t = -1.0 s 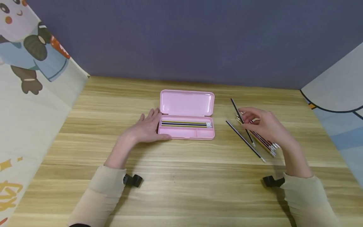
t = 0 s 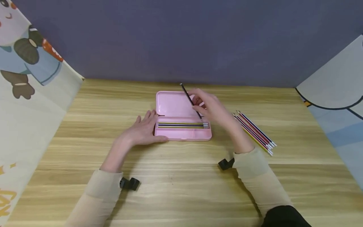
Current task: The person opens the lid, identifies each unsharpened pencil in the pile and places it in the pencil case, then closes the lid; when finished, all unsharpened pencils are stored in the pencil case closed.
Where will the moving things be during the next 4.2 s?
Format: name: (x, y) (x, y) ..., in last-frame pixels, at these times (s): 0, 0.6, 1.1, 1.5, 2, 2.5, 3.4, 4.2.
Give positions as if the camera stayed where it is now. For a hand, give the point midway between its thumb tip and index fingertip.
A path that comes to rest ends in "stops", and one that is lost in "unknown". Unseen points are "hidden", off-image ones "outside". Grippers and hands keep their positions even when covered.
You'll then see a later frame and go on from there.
black striped unsharpened pencil: (192, 102) (183, 118) (182, 119) stops
black striped unsharpened pencil: (243, 141) (243, 141) (243, 141) (243, 141) (243, 141) (243, 141) (243, 141) (236, 122)
right hand: (191, 100) (185, 117) (186, 119) (193, 112) (224, 114) (235, 125) (240, 132) (236, 118)

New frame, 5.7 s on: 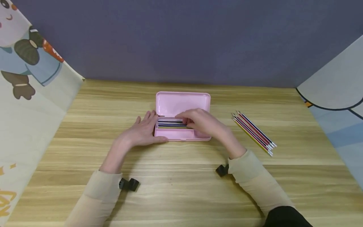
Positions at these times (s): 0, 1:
right hand: (182, 122) (207, 85)

